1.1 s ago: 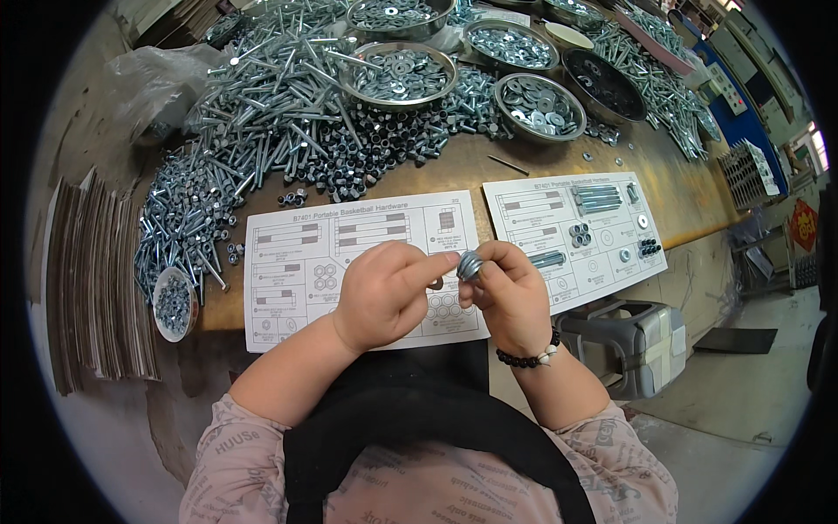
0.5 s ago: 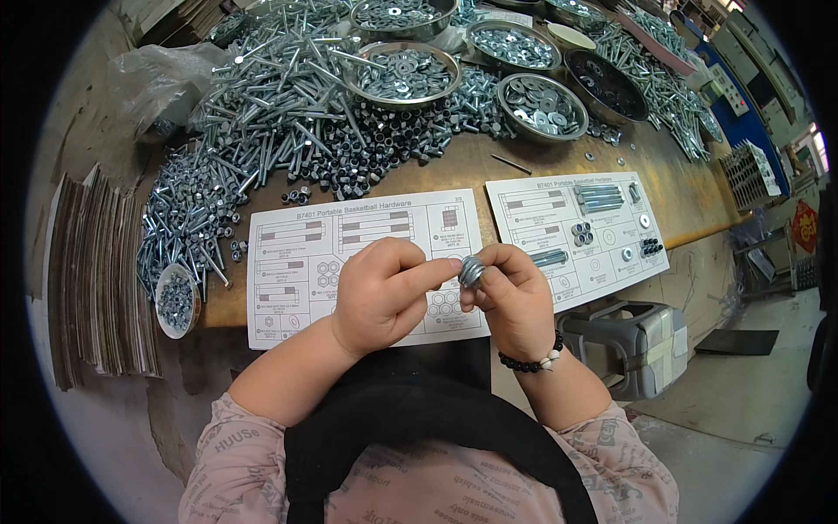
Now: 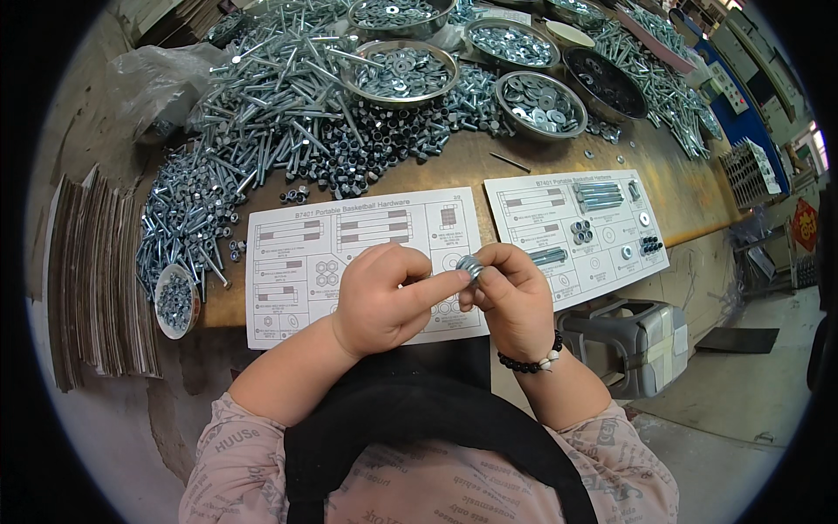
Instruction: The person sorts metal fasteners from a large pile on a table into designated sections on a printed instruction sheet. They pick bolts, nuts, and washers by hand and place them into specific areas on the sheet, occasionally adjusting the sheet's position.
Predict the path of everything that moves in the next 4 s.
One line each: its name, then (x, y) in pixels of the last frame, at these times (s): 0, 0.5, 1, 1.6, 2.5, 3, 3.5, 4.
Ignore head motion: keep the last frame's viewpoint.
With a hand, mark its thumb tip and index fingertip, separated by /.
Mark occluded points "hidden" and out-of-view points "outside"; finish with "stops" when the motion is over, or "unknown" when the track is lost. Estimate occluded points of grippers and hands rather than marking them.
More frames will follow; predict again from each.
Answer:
stack of silver washers: (469, 269) (523, 259) (563, 278) (565, 280) (564, 278) (562, 281) (569, 279) hidden
small silver washer: hidden hidden (381, 289) (369, 287) (369, 283) (381, 284) (459, 301) (539, 208)
left hand: (427, 297)/(465, 281) (402, 298)/(439, 279) (366, 288)/(391, 270) (355, 285)/(377, 267) (356, 282)/(376, 264) (368, 283)/(388, 264) (447, 301)/(462, 277) (356, 297)/(356, 274)
right hand: (485, 271)/(473, 261) (532, 262)/(526, 255) (566, 271)/(572, 275) (561, 293)/(562, 275) (562, 296)/(565, 273) (557, 295)/(557, 277) (492, 285)/(467, 275) (543, 208)/(540, 187)

